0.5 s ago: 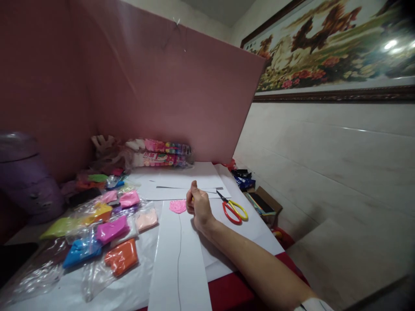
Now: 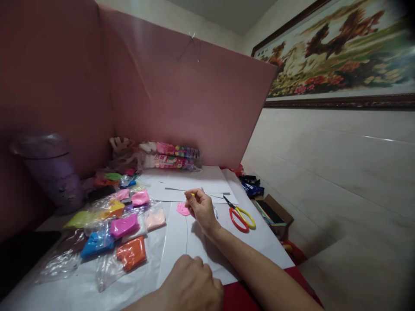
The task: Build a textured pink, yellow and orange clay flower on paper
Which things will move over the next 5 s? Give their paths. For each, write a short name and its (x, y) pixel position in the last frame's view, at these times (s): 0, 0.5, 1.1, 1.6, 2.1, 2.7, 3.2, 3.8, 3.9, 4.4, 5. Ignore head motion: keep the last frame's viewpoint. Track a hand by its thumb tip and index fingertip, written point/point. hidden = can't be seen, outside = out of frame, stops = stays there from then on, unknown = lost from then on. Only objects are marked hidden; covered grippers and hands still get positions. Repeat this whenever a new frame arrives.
small yellow clay piece: (193, 194) (194, 190) (182, 206) (188, 226) (188, 229) (189, 223) (189, 218) (190, 226) (190, 228) (192, 218) hidden
left hand: (208, 286)/(205, 291) (209, 281)/(214, 256) (219, 302)/(213, 253) (220, 288)/(208, 253) (219, 289)/(209, 253) (220, 289)/(209, 254) (221, 286)/(208, 254) (219, 289)/(208, 253) stops
right hand: (187, 192)/(187, 195) (193, 189)/(194, 188) (180, 208)/(180, 207) (190, 227)/(186, 225) (190, 231)/(187, 229) (188, 224)/(190, 222) (189, 218)/(189, 216) (189, 228)/(189, 225) (188, 230)/(188, 228) (192, 215)/(191, 217) (199, 234)/(194, 238)

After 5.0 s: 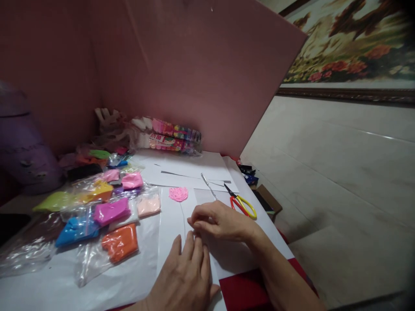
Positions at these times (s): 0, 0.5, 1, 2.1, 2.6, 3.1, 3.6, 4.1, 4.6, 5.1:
small yellow clay piece: hidden hidden (195, 224) (178, 194) (186, 204) (184, 208) (184, 205) (184, 201) stops
left hand: (218, 285)/(208, 245) (218, 283)/(208, 245) (218, 283)/(208, 244) (182, 194)/(180, 195) (192, 204)/(190, 208) (189, 211)/(188, 208) (183, 193)/(183, 212) (182, 194)/(184, 209) (187, 198)/(185, 211) (188, 199)/(184, 208)
right hand: (198, 224)/(193, 229) (196, 223)/(192, 228) (196, 219)/(194, 224) (195, 200)/(186, 196) (193, 200)/(190, 200) (190, 180)/(187, 186) (190, 200)/(186, 203) (187, 207)/(182, 203) (188, 211)/(181, 203) (188, 208)/(185, 203)

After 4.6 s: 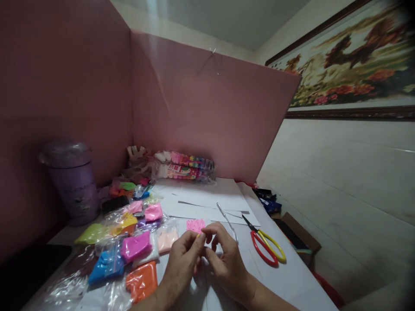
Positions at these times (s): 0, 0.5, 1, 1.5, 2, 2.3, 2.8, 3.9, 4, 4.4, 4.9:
small yellow clay piece: (200, 236) (203, 237) (204, 237) (204, 236) (204, 235) (204, 235) (205, 238) (205, 239) (205, 238) (205, 240) (215, 226)
right hand: (209, 248)/(202, 239) (209, 245)/(205, 239) (208, 247)/(203, 240) (208, 247)/(203, 240) (208, 242)/(205, 235) (208, 243)/(205, 236) (207, 245)/(204, 235) (206, 246)/(203, 235) (206, 244)/(203, 237) (204, 245)/(203, 237) (214, 228)/(214, 228)

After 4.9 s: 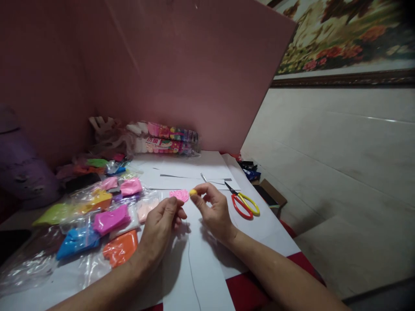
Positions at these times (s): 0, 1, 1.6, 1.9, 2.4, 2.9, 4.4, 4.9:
small yellow clay piece: (193, 193) (180, 206) (179, 207) stops
left hand: (178, 199)/(185, 210) (213, 277)/(197, 245) (220, 273)/(201, 240) (219, 266)/(202, 237) (219, 266)/(202, 238) (217, 266)/(201, 237) (217, 263)/(202, 234) (217, 261)/(202, 233)
right hand: (191, 195)/(192, 195) (184, 208)/(181, 206) (183, 208)/(180, 208) (194, 203)/(180, 200) (190, 209)/(177, 208) (189, 208)/(177, 204) (185, 214)/(178, 210) (184, 217)/(179, 212)

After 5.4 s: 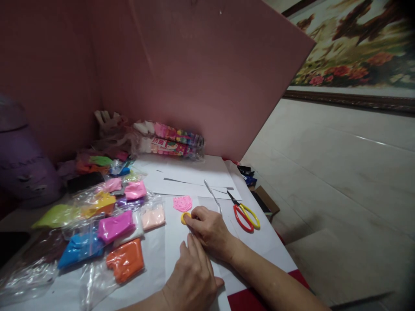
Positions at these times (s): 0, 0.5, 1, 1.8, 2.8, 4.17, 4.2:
small metal fork: (213, 194) (213, 194) (213, 194) (216, 196) (206, 199) (205, 192) (205, 192)
right hand: (189, 227)/(184, 221) (195, 223)/(186, 220) (218, 199)/(208, 190) (207, 194)/(213, 192) (196, 207)/(196, 209) (199, 202)/(199, 199) (199, 202)/(199, 199)

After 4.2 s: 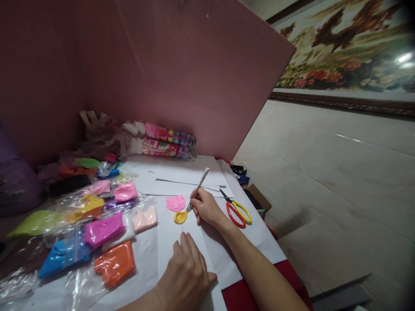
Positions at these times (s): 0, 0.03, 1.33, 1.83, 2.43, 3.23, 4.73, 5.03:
small metal fork: (197, 190) (197, 190) (195, 192) (198, 190) (203, 197) (199, 202) (203, 206) (171, 189)
left hand: (212, 269)/(197, 243) (212, 269)/(197, 243) (211, 268)/(198, 242) (211, 266)/(198, 243) (211, 269)/(197, 242) (211, 269)/(198, 241) (200, 212)/(202, 214) (179, 190)/(177, 199)
right hand: (192, 201)/(191, 198) (192, 201)/(191, 198) (188, 203)/(187, 201) (190, 199)/(190, 198) (192, 204)/(195, 203) (190, 211)/(190, 212) (192, 224)/(184, 229) (201, 198)/(195, 212)

